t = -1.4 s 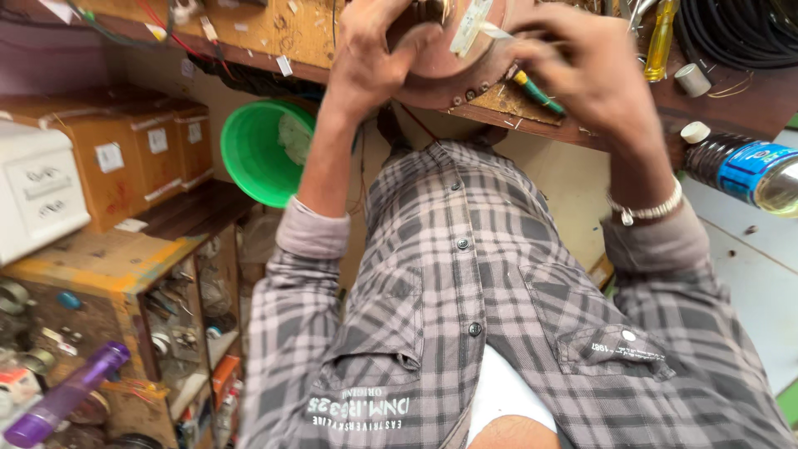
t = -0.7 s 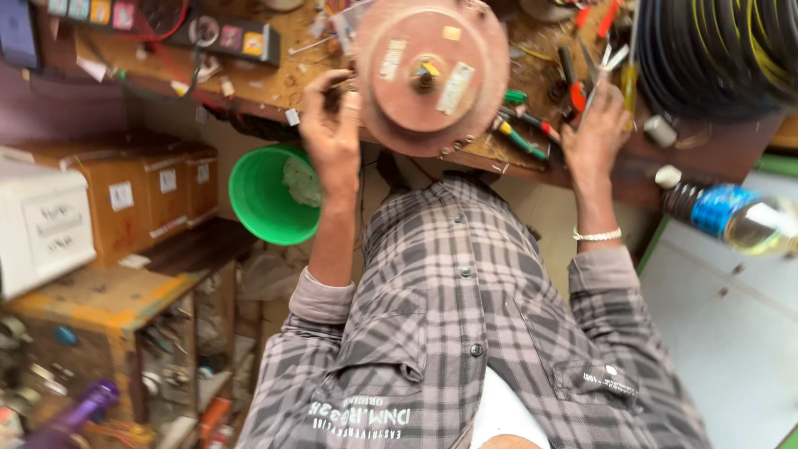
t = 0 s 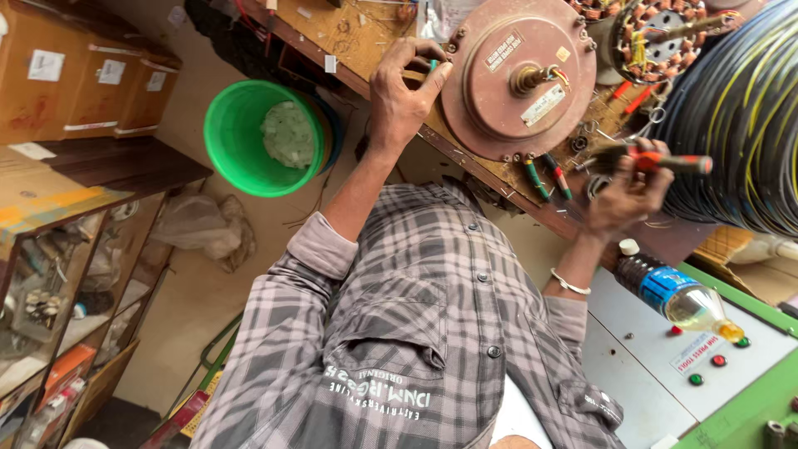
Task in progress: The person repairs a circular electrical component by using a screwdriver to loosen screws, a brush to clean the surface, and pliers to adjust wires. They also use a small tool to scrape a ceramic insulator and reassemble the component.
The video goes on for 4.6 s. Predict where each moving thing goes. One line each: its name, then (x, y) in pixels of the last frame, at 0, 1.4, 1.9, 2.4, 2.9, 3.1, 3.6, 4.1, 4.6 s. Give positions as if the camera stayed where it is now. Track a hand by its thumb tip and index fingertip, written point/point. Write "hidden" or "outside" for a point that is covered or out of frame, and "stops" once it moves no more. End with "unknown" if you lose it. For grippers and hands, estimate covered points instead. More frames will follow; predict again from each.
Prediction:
round reddish-brown fan motor housing: (517, 79) (485, 83) (470, 79) (461, 69) (499, 96) (507, 94) (540, 114) (521, 105) (542, 104)
paintbrush with orange-red handle: (646, 161) (592, 61) (611, 20) (586, 142) (629, 167) (609, 146) (573, 109) stops
left hand: (446, 64)/(439, 55) (469, 79)/(442, 36) (465, 76)/(443, 42) (449, 76)/(436, 38) (459, 76)/(460, 42) (445, 69)/(444, 30) (501, 84)/(518, 46) (512, 60)/(511, 44) (531, 63)/(533, 42)
right hand: (625, 158)/(649, 152) (569, 76)/(576, 44) (522, 81)/(542, 81) (575, 111)/(587, 113) (607, 148)/(608, 153) (625, 134)/(609, 155) (605, 123)/(606, 116) unknown

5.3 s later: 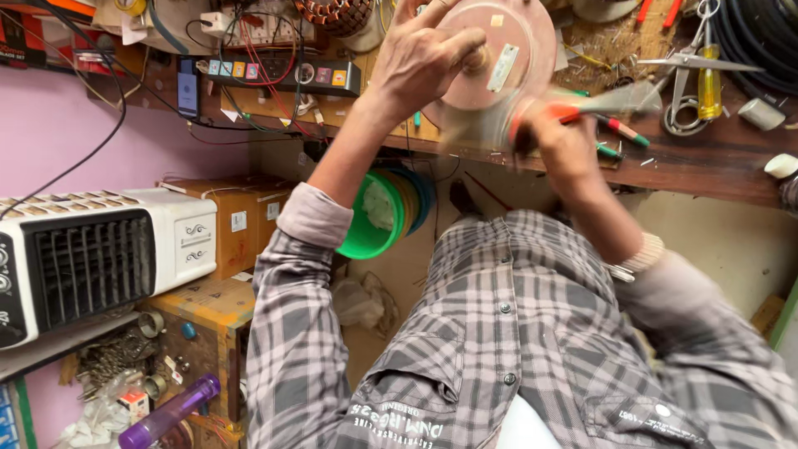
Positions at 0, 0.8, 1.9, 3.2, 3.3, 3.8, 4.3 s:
round reddish-brown fan motor housing: (489, 60) (525, 48) (471, 79) stops
paintbrush with orange-red handle: (546, 116) (569, 117) (632, 46) (613, 51) (624, 55) (751, 105) (715, 116)
cream plastic ring bracket: hidden hidden hidden (531, 165) (533, 163) (528, 175) (570, 151)
left hand: (471, 54)/(475, 37) (464, 40)/(443, 37) (510, 199)/(510, 188) (526, 183)/(528, 162) (529, 187)/(532, 163) (518, 187)/(518, 159) (560, 165)/(553, 130)
right hand: (543, 113)/(538, 105) (606, 101)/(588, 111) outside (630, 68)/(643, 37) (633, 65)/(643, 38) (795, 117)/outside (676, 117)/(692, 103)

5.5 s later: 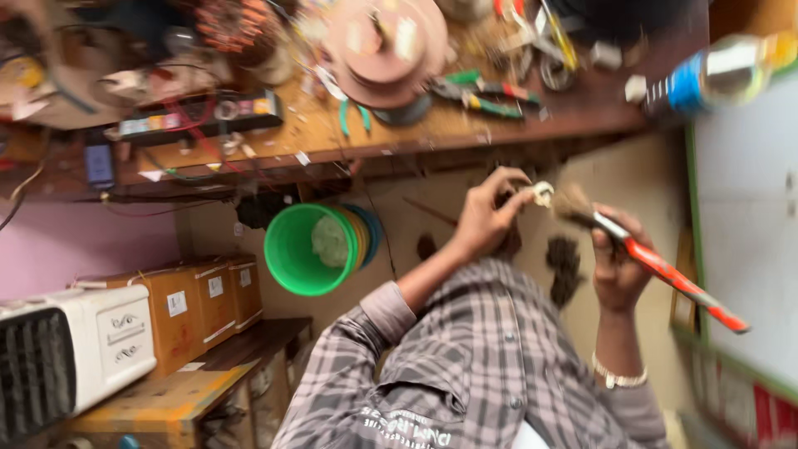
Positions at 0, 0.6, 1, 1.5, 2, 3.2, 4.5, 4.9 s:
paintbrush with orange-red handle: (638, 249) (673, 245) (636, 192) (599, 188) (682, 193) (684, 256) outside outside
cream plastic ring bracket: (539, 193) (530, 178) (535, 187) (538, 171) (513, 174) (495, 205) (367, 172) (358, 152)
left hand: (533, 194)/(529, 176) (539, 195)/(537, 167) (539, 202)/(534, 179) (535, 184)/(535, 167) (525, 178)/(524, 149) (484, 189)/(505, 177) (345, 161)/(352, 154) (342, 143)/(342, 136)
right hand: (597, 216)/(607, 201) (610, 226)/(628, 203) (618, 186)/(627, 177) (576, 205)/(593, 195) (615, 192)/(638, 181) (587, 217)/(587, 198) (526, 47)/(528, 33) (524, 34)/(528, 13)

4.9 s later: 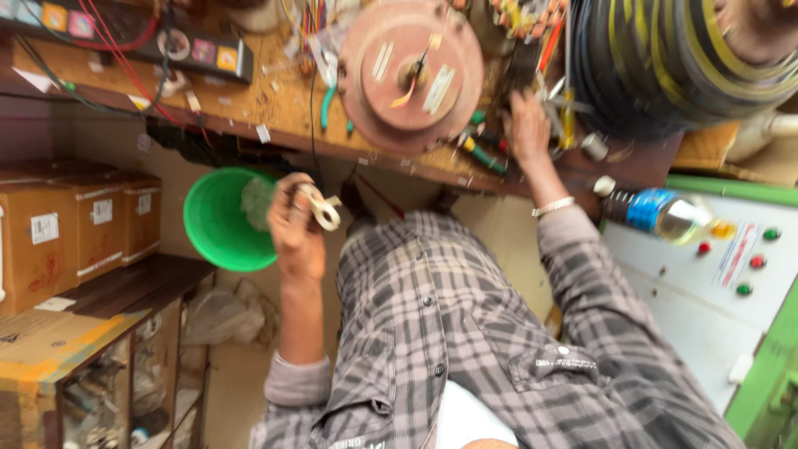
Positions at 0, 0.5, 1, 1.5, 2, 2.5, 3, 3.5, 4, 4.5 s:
cream plastic ring bracket: (322, 208) (384, 221) (408, 189) (352, 180) (370, 187) (367, 198) (370, 199) (419, 181) (418, 177) (415, 183)
left hand: (306, 196)/(307, 182) (382, 222)/(373, 193) (399, 205)/(386, 183) (336, 187)/(330, 163) (357, 187)/(351, 168) (357, 198)/(352, 180) (362, 197)/(357, 178) (404, 192)/(397, 171) (403, 191)/(396, 174) (406, 196)/(396, 178)
right hand: (504, 115)/(515, 99) (505, 108)/(504, 96) (531, 117)/(527, 114) (538, 133)/(539, 128) (511, 108)/(526, 104) (509, 108)/(522, 110) (547, 115)/(537, 126) (472, 158)/(475, 148) (408, 198)/(417, 186) (413, 199)/(423, 187)

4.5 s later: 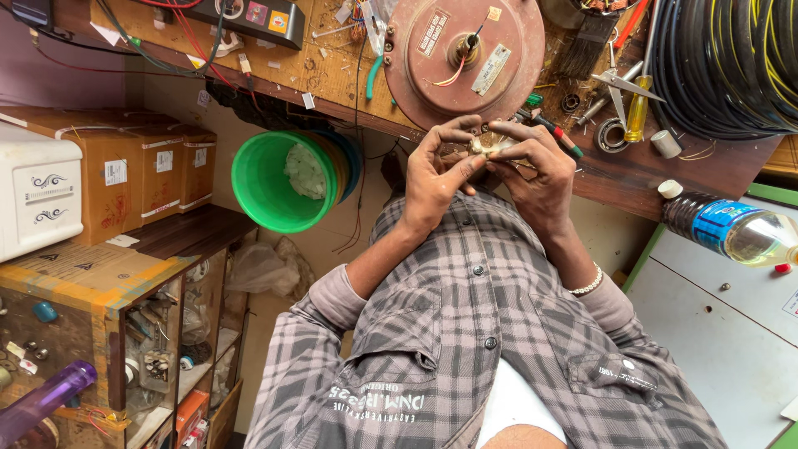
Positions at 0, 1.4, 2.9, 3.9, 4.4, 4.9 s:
cream plastic ring bracket: (491, 146) (529, 158) (533, 136) (471, 47) (474, 44) (484, 48)
left hand: (478, 159)/(470, 140) (456, 104)/(456, 94) (431, 47)/(430, 33) (470, 68)/(449, 34) (465, 68)/(446, 53) (464, 84)/(435, 52)
right hand: (485, 163)/(500, 151) (526, 167)/(528, 149) (524, 143)/(542, 124) (473, 61)/(482, 26) (469, 60)/(495, 45) (477, 68)/(490, 59)

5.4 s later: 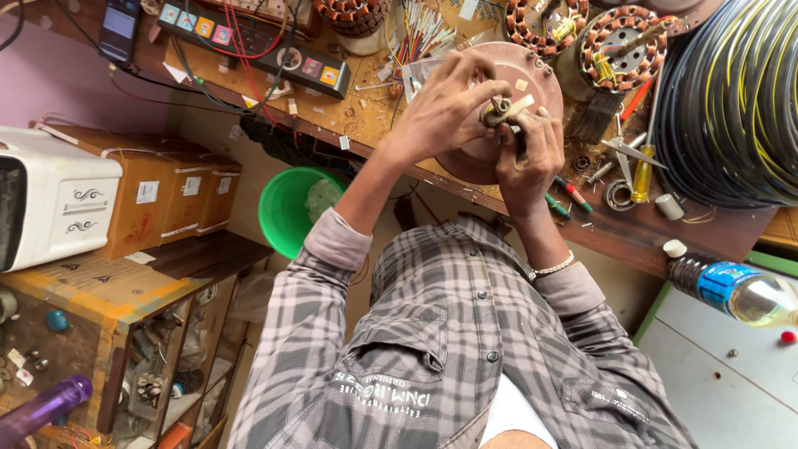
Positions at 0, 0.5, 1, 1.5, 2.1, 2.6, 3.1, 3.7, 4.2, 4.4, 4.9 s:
round reddish-brown fan motor housing: (496, 110) (496, 110) (496, 110) (496, 110) (496, 110) (475, 121) (501, 106) (542, 109) (547, 86) (534, 93) (513, 83)
cream plastic ring bracket: (509, 109) (498, 102) (496, 98) (473, 97) (458, 96) (490, 113) (540, 96) (579, 97) (555, 82) (531, 88) (503, 77)
left hand: (489, 133)/(505, 88) (488, 134)/(486, 93) (484, 135)/(480, 94) (477, 133)/(479, 93) (481, 131)/(481, 92) (427, 102)/(413, 76) (297, 141)/(331, 131) (302, 150)/(342, 140) (325, 102)/(365, 101) (333, 103)/(374, 103) (347, 128)/(382, 118)
right hand: (506, 124)/(515, 116) (500, 113)/(508, 110) (500, 111)/(508, 108) (501, 117)/(510, 103) (496, 119)/(506, 107) (510, 114)/(512, 105) (539, 109)/(542, 108) (576, 114)/(584, 116) (587, 101)/(600, 94) (587, 107)/(588, 109) (633, 166)/(629, 171)

